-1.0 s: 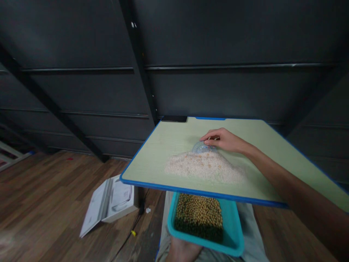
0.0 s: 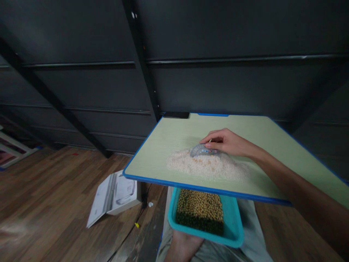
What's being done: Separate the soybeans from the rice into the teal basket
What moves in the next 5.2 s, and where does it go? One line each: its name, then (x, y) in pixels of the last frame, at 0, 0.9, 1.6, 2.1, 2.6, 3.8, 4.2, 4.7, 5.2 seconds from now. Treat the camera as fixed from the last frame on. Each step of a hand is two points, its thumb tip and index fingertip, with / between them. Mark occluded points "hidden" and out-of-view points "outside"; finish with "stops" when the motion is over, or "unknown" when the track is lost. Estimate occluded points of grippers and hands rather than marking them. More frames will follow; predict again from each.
clear plastic protractor: (203, 151) (205, 158) (204, 169) (204, 170) (203, 174) (202, 165) (203, 152) (202, 151) (202, 157)
left hand: (187, 209)/(189, 195) (185, 205)/(191, 192) (185, 202)/(192, 192) (187, 202)/(195, 194) (187, 202)/(193, 191) (187, 202)/(195, 192) (186, 204)/(191, 192) (187, 209)/(189, 196) (185, 205)/(189, 194)
right hand: (206, 146)/(200, 146) (206, 153)/(199, 152) (208, 165)/(198, 162) (207, 165)/(198, 163) (205, 170)/(196, 169) (204, 162)/(194, 160) (207, 148)/(199, 146) (205, 147)/(196, 145) (204, 151)/(195, 150)

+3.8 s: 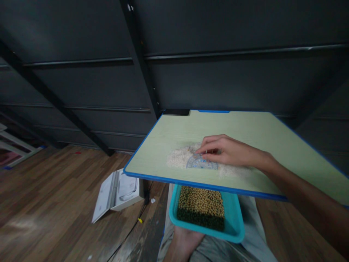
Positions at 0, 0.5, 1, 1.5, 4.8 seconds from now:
clear plastic protractor: (202, 162) (203, 149) (202, 148) (202, 154) (191, 144)
teal basket of soybeans: (206, 211) (206, 211) (206, 211) (205, 211) (188, 205)
left hand: (188, 198)/(195, 189) (187, 200)/(192, 189) (187, 206)/(189, 192) (186, 201)/(190, 190) (170, 196)/(178, 184)
right hand: (204, 159)/(195, 157) (208, 145)/(199, 142) (205, 143)/(196, 142) (204, 148)/(195, 147) (190, 137)/(186, 138)

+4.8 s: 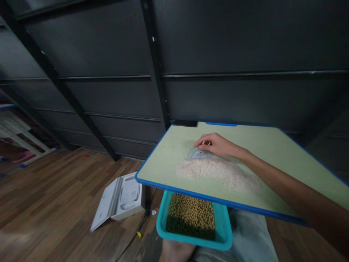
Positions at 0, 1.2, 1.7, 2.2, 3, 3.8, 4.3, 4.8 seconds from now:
clear plastic protractor: (200, 154) (207, 169) (201, 177) (198, 181) (197, 181) (197, 180) (199, 177) (209, 165)
teal basket of soybeans: (195, 218) hidden hidden (202, 223) (202, 222) (202, 222) hidden hidden
right hand: (199, 147)/(195, 148) (210, 162)/(201, 161) (203, 171)/(195, 169) (201, 173)/(192, 172) (199, 173)/(191, 172) (199, 173)/(192, 172) (201, 172)/(193, 170) (214, 160)/(204, 158)

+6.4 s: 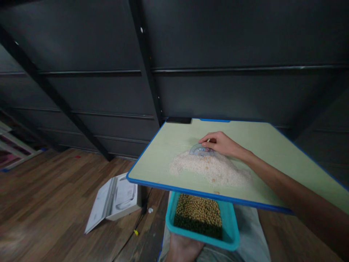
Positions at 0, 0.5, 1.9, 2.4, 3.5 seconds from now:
clear plastic protractor: (202, 151) (202, 154) (200, 155) (199, 158) (202, 174)
right hand: (203, 145)/(199, 145) (204, 147)/(199, 148) (203, 149)/(198, 149) (201, 152)/(196, 152) (202, 166)/(195, 167)

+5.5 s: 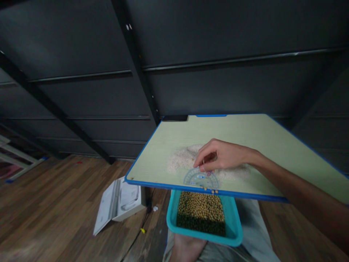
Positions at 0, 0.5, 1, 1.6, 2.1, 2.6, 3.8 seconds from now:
clear plastic protractor: (201, 179) (199, 177) (198, 180) (154, 172) (144, 174) (199, 142) (191, 156)
teal basket of soybeans: (204, 215) (204, 215) (189, 216) (169, 217) (157, 208) (189, 215) (199, 218)
left hand: (184, 211)/(188, 199) (191, 220)/(189, 201) unknown
right hand: (202, 172)/(196, 171) (200, 170)/(194, 169) (200, 172)/(192, 171) (157, 162)/(149, 164) (144, 164)/(138, 166) (200, 135)/(194, 136) (193, 149)/(186, 150)

